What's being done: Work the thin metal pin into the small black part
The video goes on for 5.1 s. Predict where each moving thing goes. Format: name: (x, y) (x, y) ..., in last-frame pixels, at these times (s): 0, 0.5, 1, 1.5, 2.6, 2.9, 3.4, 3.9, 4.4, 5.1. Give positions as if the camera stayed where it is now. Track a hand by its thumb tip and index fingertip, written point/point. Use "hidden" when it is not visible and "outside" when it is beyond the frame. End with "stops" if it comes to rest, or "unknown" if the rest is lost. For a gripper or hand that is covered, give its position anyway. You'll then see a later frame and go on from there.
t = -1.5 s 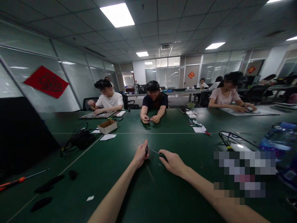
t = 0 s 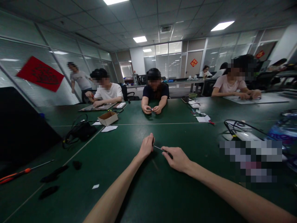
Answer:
small screwdriver with dark green handle: (163, 150) (163, 151) (165, 143) (163, 149) (163, 150) (163, 150) (163, 150) (161, 149) (163, 149) (164, 149)
right hand: (165, 153)/(161, 149) (164, 154)/(160, 150) (166, 146)/(163, 142) (165, 153)/(162, 149) (164, 153)/(161, 149) (165, 153)/(161, 148) (163, 153)/(160, 149) (162, 152)/(159, 150) (165, 154)/(162, 151) (165, 152)/(162, 149)

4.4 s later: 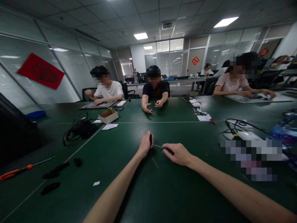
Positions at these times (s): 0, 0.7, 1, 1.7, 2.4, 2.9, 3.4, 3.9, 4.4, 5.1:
small screwdriver with dark green handle: (164, 147) (164, 147) (164, 147) (165, 146) (167, 142) (167, 142) (167, 141) (167, 143) (166, 143) (165, 146)
left hand: (150, 132)/(154, 139) (151, 133)/(155, 141) (152, 133)/(155, 142) (152, 132)/(156, 142) (152, 132)/(155, 136) (153, 133)/(157, 136) (158, 138)/(159, 139) (152, 133)/(152, 141) stops
right hand: (165, 153)/(162, 149) (166, 151)/(162, 147) (166, 151)/(162, 146) (166, 149)/(163, 145) (167, 145)/(165, 142) (168, 145)/(165, 142) (168, 144)/(166, 141) (167, 146)/(165, 142) (167, 146)/(165, 143) (166, 149)/(163, 146)

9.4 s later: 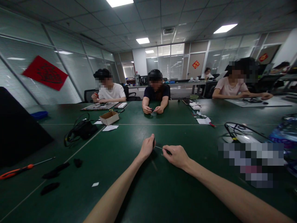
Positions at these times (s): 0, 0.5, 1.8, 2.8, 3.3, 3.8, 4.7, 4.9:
small screwdriver with dark green handle: (165, 149) (164, 150) (164, 149) (167, 142) (169, 141) (165, 147) (163, 149) (163, 150)
small black plastic part: (154, 143) (152, 142) (153, 143) (151, 138) (156, 139) (160, 147) (153, 144) (152, 143)
left hand: (153, 135)/(156, 145) (152, 134)/(154, 143) (152, 135)/(155, 146) (156, 138)/(155, 142) (159, 142)/(158, 138) (161, 144)/(162, 146) (154, 136)/(155, 142) (151, 135)/(155, 142)
right hand: (165, 151)/(164, 150) (164, 153)/(164, 148) (165, 151)/(162, 150) (168, 144)/(165, 143) (167, 144)/(167, 140) (164, 152)/(163, 144) (163, 152)/(161, 149) (164, 153)/(162, 150)

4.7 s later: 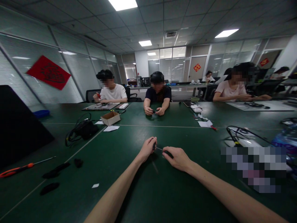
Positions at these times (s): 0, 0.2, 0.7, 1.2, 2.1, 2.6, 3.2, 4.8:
left hand: (156, 138)/(157, 144) (153, 136)/(157, 144) (153, 136)/(155, 144) (154, 137)/(157, 145) (155, 138)/(157, 147) (155, 138)/(157, 147) (152, 136)/(155, 145) (159, 144)/(156, 140)

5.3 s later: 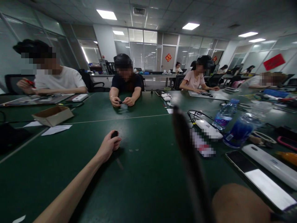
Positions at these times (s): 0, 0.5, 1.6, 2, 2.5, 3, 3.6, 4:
small screwdriver with dark green handle: hidden (129, 138) (127, 145) stops

